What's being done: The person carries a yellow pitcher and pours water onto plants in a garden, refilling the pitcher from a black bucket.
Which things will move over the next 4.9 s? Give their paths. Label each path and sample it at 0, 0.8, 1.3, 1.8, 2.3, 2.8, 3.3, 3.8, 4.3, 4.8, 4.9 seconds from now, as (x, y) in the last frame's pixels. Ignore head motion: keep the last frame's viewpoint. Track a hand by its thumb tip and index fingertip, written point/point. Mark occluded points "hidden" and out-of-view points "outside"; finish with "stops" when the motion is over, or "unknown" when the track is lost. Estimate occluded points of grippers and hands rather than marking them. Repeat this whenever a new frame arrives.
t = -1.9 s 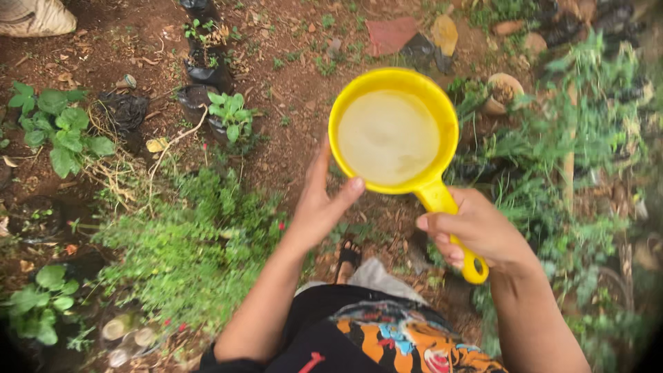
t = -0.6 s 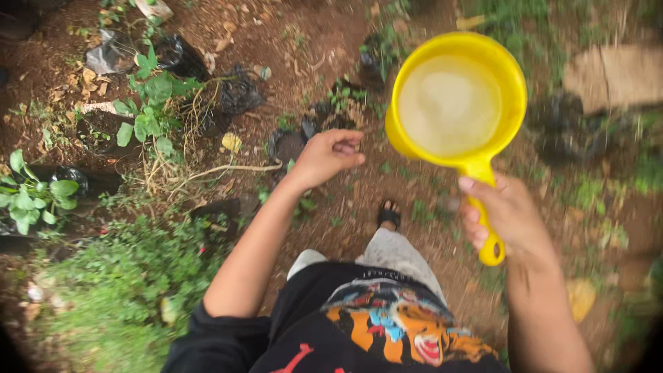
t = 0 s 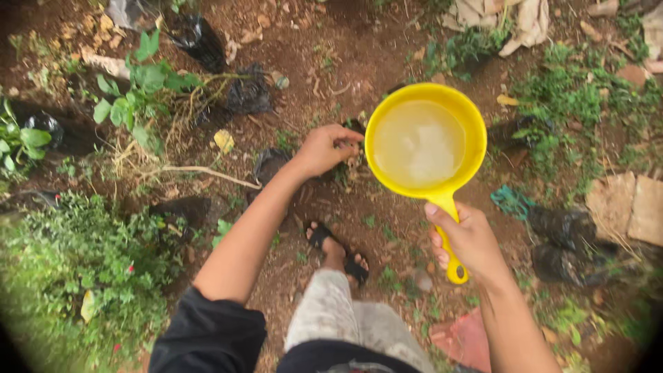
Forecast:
yellow plastic pitcher: (426, 144) (373, 118) (374, 114) (399, 108) (429, 103) (428, 111) (395, 115) (358, 117) (299, 159) (281, 162) (284, 158)
left hand: (353, 151)/(358, 137) (337, 124)/(343, 127) (330, 130)/(331, 131) (359, 122)/(362, 122) (376, 118)/(378, 121) (373, 129)/(375, 119) (344, 139)/(350, 132) (311, 153)/(308, 144) (273, 193)/(275, 185) (261, 203)/(261, 195) (260, 203)/(260, 196)
right hand: (428, 209)/(429, 219) (380, 160)/(384, 173) (377, 156)/(382, 167) (396, 152)/(399, 163) (418, 144)/(420, 158) (422, 155)/(421, 164) (398, 159)/(403, 171) (372, 166)/(378, 174) (324, 198)/(332, 204) (307, 200)/(317, 206) (310, 196)/(320, 203)

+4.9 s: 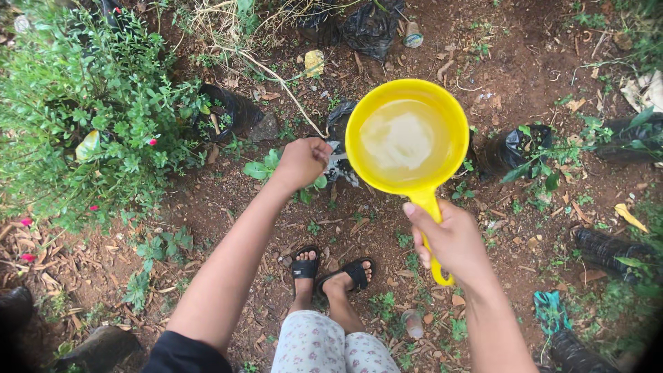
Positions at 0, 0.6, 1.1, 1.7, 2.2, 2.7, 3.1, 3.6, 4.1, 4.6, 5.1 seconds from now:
yellow plastic pitcher: (407, 140) (528, 192) outside outside outside outside outside outside outside outside outside
left hand: (323, 164)/(328, 155) (429, 171)/(433, 168) (571, 213)/(572, 212) (585, 194)/(591, 186) (545, 155)/(538, 149) (567, 149)/(565, 150) (560, 135)/(553, 139) (588, 130)/(585, 143) outside outside outside
right hand: (408, 208)/(413, 224) (509, 269)/(501, 278) outside outside outside outside outside outside outside outside outside

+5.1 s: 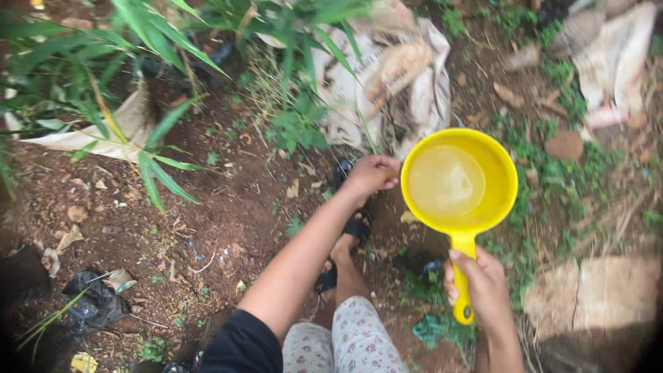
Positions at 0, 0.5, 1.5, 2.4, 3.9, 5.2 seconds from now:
yellow plastic pitcher: (459, 183) (360, 32) outside outside outside outside
left hand: (396, 172)/(397, 168) (319, 66)/(326, 67) outside outside (40, 45)/(48, 62) outside
right hand: (455, 254)/(451, 257) (379, 124)/(381, 132) outside outside outside outside

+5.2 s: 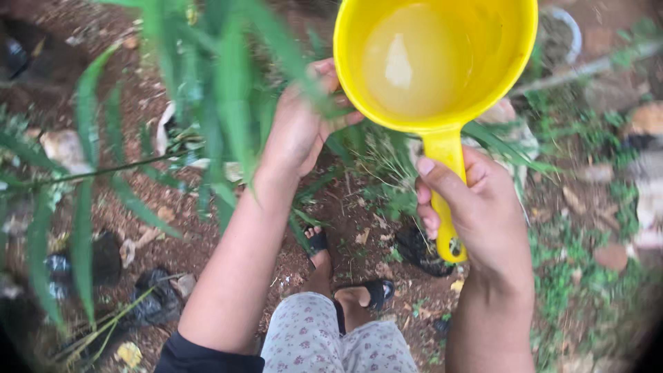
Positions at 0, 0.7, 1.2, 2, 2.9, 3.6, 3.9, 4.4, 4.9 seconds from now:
yellow plastic pitcher: (435, 57) outside outside outside outside outside outside outside outside
left hand: (333, 76)/(347, 66) (649, 327)/(652, 334) outside outside outside outside outside outside outside
right hand: (425, 165)/(422, 167) outside outside outside outside outside outside outside outside

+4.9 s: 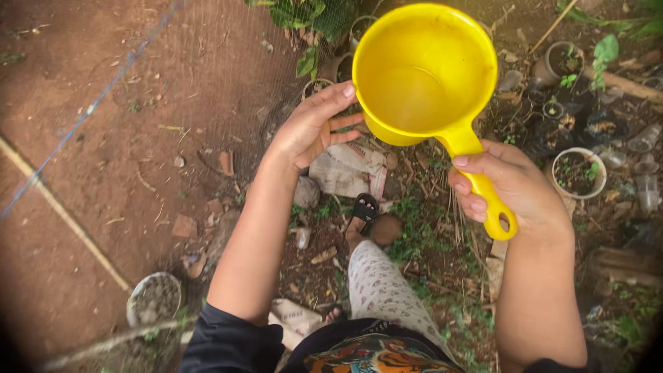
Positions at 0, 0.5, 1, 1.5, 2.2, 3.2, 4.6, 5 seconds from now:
yellow plastic pitcher: (425, 76) outside outside (351, 7) (354, 0) outside (388, 15) (392, 32)
left hand: (348, 88)/(358, 83) (335, 22)/(342, 23) (337, 35)/(339, 38) (330, 60)/(334, 60) (332, 53)/(334, 51) (370, 28)/(369, 28) (355, 80)/(351, 69) (346, 83)/(341, 79)
right hand: (459, 162)/(458, 163) (409, 45)/(412, 52) (370, 35)/(371, 37) (359, 40)/(363, 40) (363, 32)/(367, 32) (389, 8)/(394, 7) (388, 39)/(389, 42) (391, 50)/(391, 53)

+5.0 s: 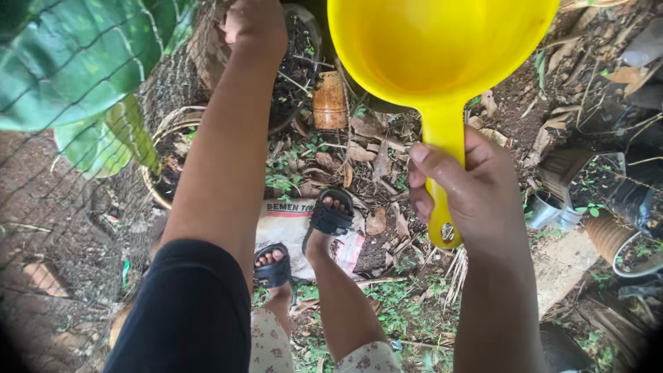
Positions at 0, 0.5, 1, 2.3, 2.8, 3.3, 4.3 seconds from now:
yellow plastic pitcher: (440, 41) (423, 49) (398, 51) hidden hidden hidden hidden
dark round plant pot with seedlings: (288, 68) (265, 65) (255, 128) (255, 128) (255, 128) (255, 128) hidden
left hand: (270, 35)/(257, 17) (217, 88)/(197, 61) (295, 70)/(282, 32) outside outside (369, 18)/(371, 21) (164, 199)/(171, 167)
right hand: (419, 150)/(419, 153) (405, 151)/(402, 149) (393, 187)/(402, 176) unknown

